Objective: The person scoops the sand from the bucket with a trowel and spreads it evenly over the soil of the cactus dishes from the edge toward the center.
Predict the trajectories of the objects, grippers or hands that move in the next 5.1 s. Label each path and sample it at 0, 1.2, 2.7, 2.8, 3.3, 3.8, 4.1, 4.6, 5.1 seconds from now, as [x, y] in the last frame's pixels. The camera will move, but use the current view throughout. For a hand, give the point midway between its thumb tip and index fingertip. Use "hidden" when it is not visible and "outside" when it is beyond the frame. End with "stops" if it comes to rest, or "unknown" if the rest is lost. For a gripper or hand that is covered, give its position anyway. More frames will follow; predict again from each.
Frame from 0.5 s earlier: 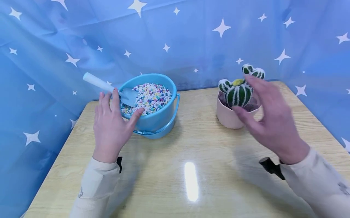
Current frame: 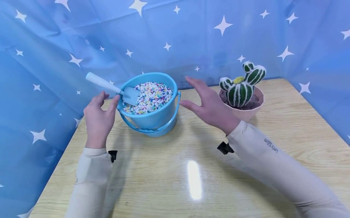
light blue plastic trowel: [116, 90] [118, 88] [118, 92] [118, 92] [123, 94] [120, 93] [119, 93] [122, 93] [123, 91]
left hand: [116, 93] [106, 71] [102, 77] [102, 78] [107, 81] [100, 81] [99, 84] [101, 89] [102, 88]
right hand: [188, 90] [175, 93] [174, 95] [174, 95] [175, 94] [174, 94] [174, 95] [175, 94] [189, 91]

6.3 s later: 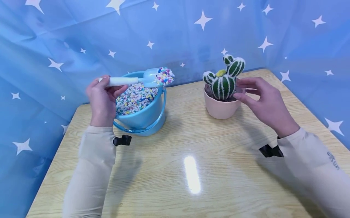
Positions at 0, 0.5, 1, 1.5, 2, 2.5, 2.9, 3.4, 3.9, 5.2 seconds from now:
light blue plastic trowel: [137, 81] [150, 79] [159, 77] [165, 76] [171, 77] [176, 79] [177, 79] [180, 80] [181, 80] [183, 79]
left hand: [113, 76] [126, 73] [136, 71] [141, 69] [148, 69] [154, 70] [156, 69] [159, 67] [161, 65] [165, 61]
right hand: [241, 86] [243, 87] [241, 90] [240, 91] [238, 91] stops

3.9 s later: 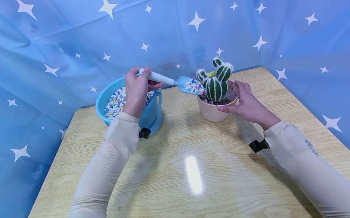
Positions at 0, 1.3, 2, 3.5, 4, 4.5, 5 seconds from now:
light blue plastic trowel: [173, 82] [175, 81] [177, 81] [178, 81] [141, 73] [101, 80] [94, 86]
left hand: [153, 68] [157, 64] [159, 61] [163, 58] [116, 53] [73, 63] [70, 67]

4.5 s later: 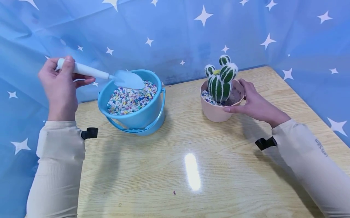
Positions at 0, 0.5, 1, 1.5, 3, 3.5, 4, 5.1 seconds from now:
light blue plastic trowel: [104, 76] [97, 81] [99, 89] [105, 94] [109, 94] [108, 93] [114, 86] [147, 76]
left hand: [76, 57] [73, 61] [80, 71] [86, 80] [87, 86] [85, 89] [89, 84] [124, 69]

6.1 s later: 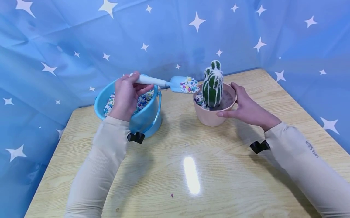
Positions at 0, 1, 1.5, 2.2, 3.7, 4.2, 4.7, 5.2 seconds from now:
light blue plastic trowel: [165, 83] [171, 86] [171, 87] [174, 86] [178, 83] [174, 83] [127, 76] [92, 87]
left hand: [143, 73] [151, 72] [152, 70] [156, 68] [165, 59] [162, 59] [101, 57] [63, 68]

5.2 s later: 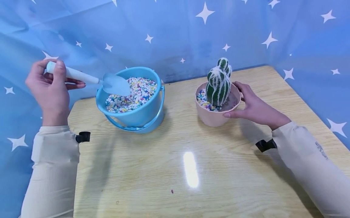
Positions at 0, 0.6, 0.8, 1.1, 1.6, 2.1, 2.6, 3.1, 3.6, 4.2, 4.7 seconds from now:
light blue plastic trowel: [94, 80] [90, 85] [91, 85] [92, 83] [95, 93] [101, 94] [103, 94] [103, 93] [104, 89] [123, 82] [138, 77]
left hand: [65, 59] [71, 63] [71, 60] [79, 56] [75, 75] [80, 80] [79, 87] [78, 89] [77, 86] [97, 76] [114, 69]

